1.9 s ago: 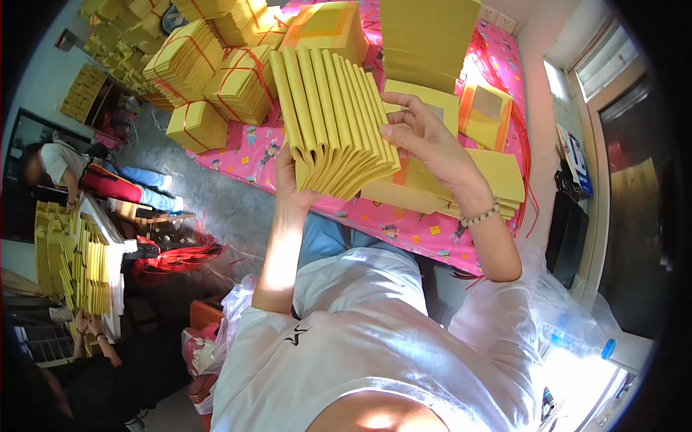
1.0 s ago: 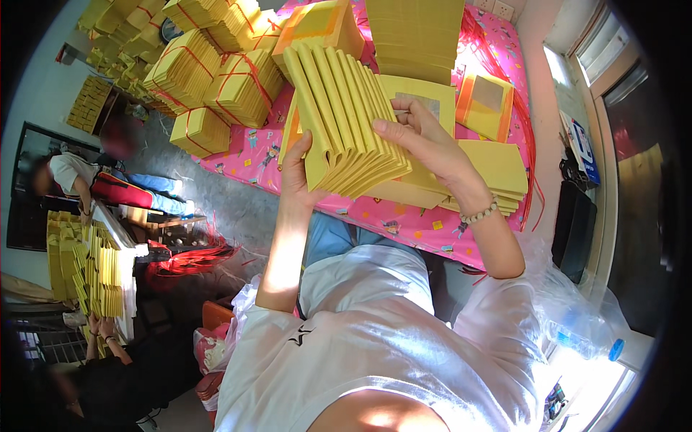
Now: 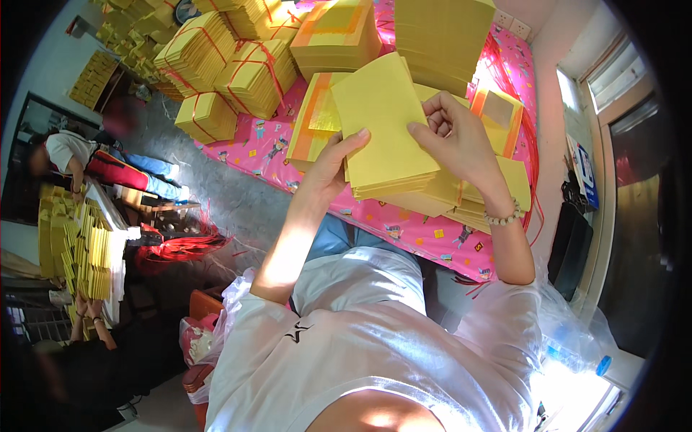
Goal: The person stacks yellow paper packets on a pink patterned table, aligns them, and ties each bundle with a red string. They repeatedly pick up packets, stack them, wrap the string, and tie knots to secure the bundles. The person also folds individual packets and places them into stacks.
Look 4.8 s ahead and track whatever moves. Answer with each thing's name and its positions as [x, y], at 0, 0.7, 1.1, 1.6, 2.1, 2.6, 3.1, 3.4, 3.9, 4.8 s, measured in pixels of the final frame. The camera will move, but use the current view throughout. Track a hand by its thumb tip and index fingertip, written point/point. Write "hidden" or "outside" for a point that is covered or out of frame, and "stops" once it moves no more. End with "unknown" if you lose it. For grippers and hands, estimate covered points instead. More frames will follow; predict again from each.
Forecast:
stack of folded yellow paper packets: [384, 132] [392, 166] [325, 131] [257, 145] [436, 99] [526, 139] [515, 174] [500, 187] [510, 183] [555, 144]
single folded yellow paper packet: [383, 119] [398, 101] [400, 59] [317, 111] stops
stack of folded yellow paper packets: [510, 189] [510, 189] [510, 189] [510, 189] [510, 189] [510, 189] [510, 189] [510, 189] [510, 189] [519, 158]
left hand: [365, 131]/[368, 127] [355, 125]/[369, 130] [286, 150]/[307, 140] [221, 176]/[243, 151] [412, 119]/[390, 102] [532, 171]/[496, 144] [500, 255]/[487, 218] [467, 244]/[459, 235] [473, 220]/[469, 212] [511, 149]/[500, 138]
right hand: [412, 128]/[427, 120] [434, 100]/[437, 107] [434, 63]/[426, 70] [326, 106]/[346, 103] [485, 60]/[442, 76] [560, 138]/[533, 116] [527, 158]/[506, 150] [509, 174]/[496, 165] [519, 170]/[503, 163] [576, 119]/[560, 120]

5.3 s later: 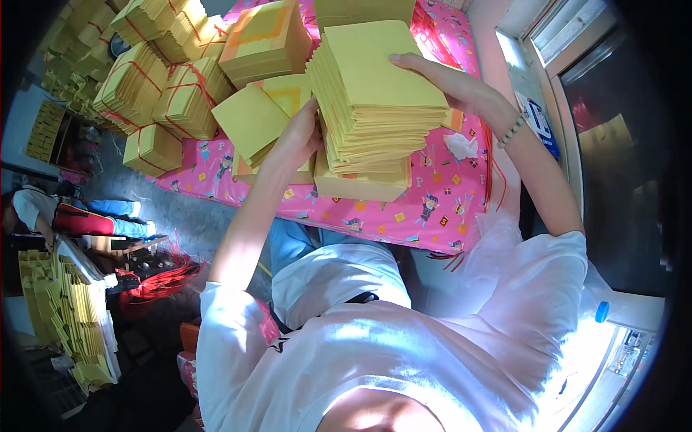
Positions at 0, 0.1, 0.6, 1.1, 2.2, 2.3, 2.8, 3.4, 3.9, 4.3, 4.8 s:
left hand: [318, 89]/[336, 98] [316, 83]/[332, 98] [320, 72]/[314, 71] [297, 75]/[329, 71] [290, 91]/[319, 84] [292, 92]/[326, 86] [295, 90]/[326, 88] [301, 54]/[322, 55] [308, 58]/[330, 62] [307, 62]/[330, 66] [308, 63]/[336, 69]
right hand: [394, 61]/[391, 74] [392, 58]/[388, 72] [418, 31]/[389, 46] [411, 98]/[393, 98] [415, 106]/[389, 105] [415, 106]/[389, 103] [410, 113]/[390, 108] [407, 183]/[407, 172] [347, 178]/[346, 170] stops

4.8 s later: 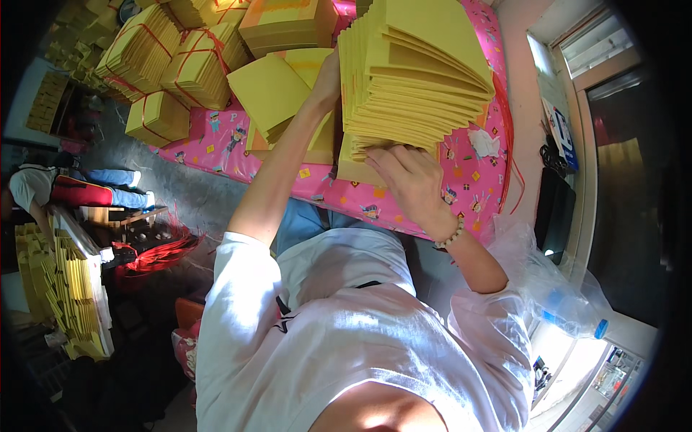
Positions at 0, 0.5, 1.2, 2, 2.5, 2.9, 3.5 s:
left hand: [342, 38]/[370, 48] [338, 44]/[364, 49] [324, 38]/[340, 31] [334, 38]/[348, 37] [357, 23]/[372, 27] [362, 20]/[374, 27] [354, 22]/[368, 31]
right hand: [375, 165]/[375, 154] [374, 163]/[377, 156] [463, 87]/[436, 82] [458, 77]/[424, 72] [418, 147]/[426, 102] [397, 153]/[410, 108] [397, 151]/[410, 112]

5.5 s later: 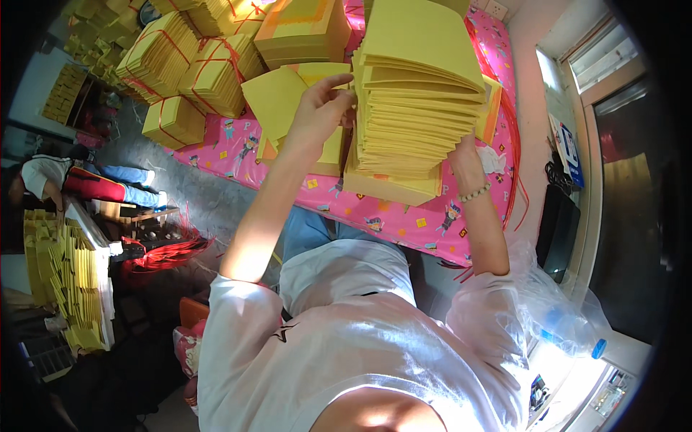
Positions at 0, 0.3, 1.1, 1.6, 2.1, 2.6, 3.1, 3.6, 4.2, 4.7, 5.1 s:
stack of folded yellow paper packets: [416, 89] [421, 83] [404, 86] [407, 96] [417, 101] [411, 101] [414, 99] [414, 96] [411, 107] [410, 111] [415, 104]
red plastic string: hidden hidden hidden hidden hidden hidden hidden [509, 132] outside [413, 20] [448, 62]
left hand: [353, 93]/[352, 81] [363, 98]/[360, 84] [374, 20]/outside [398, 80]/[417, 36] [400, 104]/[441, 78] [395, 103]/[436, 77] [400, 104]/[442, 80] [395, 104]/[441, 81] [416, 88]/[434, 65] [419, 40]/[432, 38] [426, 55]/[443, 56]
right hand: [470, 82]/[436, 78] [473, 95]/[439, 91] [457, 70]/[429, 66] [453, 69]/[434, 53] [502, 100]/[506, 102] [514, 119]/[513, 120] [528, 94]/[533, 96] [515, 107]/[516, 109] [428, 5]/outside [433, 63]/[425, 54] [475, 66]/[486, 72]

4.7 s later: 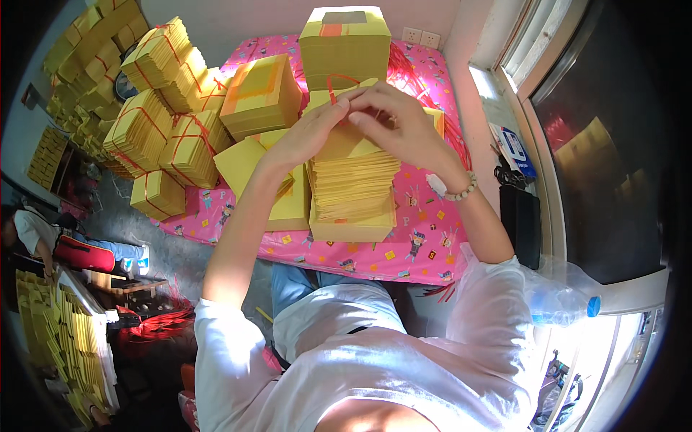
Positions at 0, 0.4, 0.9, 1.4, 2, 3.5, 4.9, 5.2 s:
stack of folded yellow paper packets: [351, 160] [354, 152] [355, 152] [352, 151] [352, 152] [373, 143] [362, 149] [356, 148]
red plastic string: [339, 82] [376, 109] [384, 111] [351, 108] [348, 114] [372, 162] [357, 112] [349, 111]
left hand: [346, 99]/[360, 92] [353, 110]/[371, 105] [354, 118]/[368, 115] [297, 99]/[309, 88] [284, 164]/[294, 160] [307, 124]/[315, 119] [312, 154]/[316, 161] [300, 152]/[307, 155]
right hand: [359, 115]/[353, 109] [401, 105]/[412, 107] [407, 121]/[393, 123] [391, 110]/[386, 118] [387, 132]/[374, 136] [410, 128]/[402, 122] [393, 142]/[388, 139] [385, 137]/[380, 139]

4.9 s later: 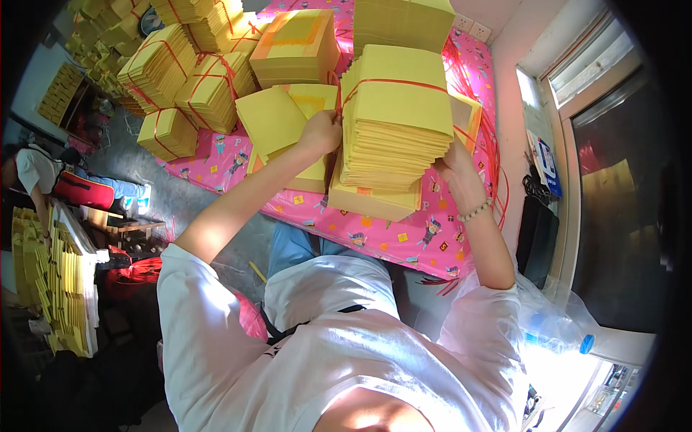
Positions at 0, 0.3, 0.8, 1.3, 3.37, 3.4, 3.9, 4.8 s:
stack of folded yellow paper packets: [396, 121] [389, 119] [407, 119] [399, 109] [401, 126] [401, 127] [400, 133] [366, 131]
red plastic string: [398, 82] [390, 79] [407, 79] [398, 96] [353, 169] [354, 171] [313, 36] [380, 17]
left hand: [340, 115]/[343, 123] [329, 111]/[335, 116] [333, 106]/[343, 110] [354, 102]/[366, 103] [332, 82]/[348, 83] [333, 82]/[349, 84] [334, 43]/[355, 51] [348, 52]/[357, 61]
right hand: [430, 121]/[425, 118] [424, 115]/[416, 115] [441, 127]/[433, 125] [435, 126]/[429, 117] [430, 91]/[414, 86] [432, 92]/[415, 86] [444, 69]/[422, 65] [365, 47]/[366, 44]

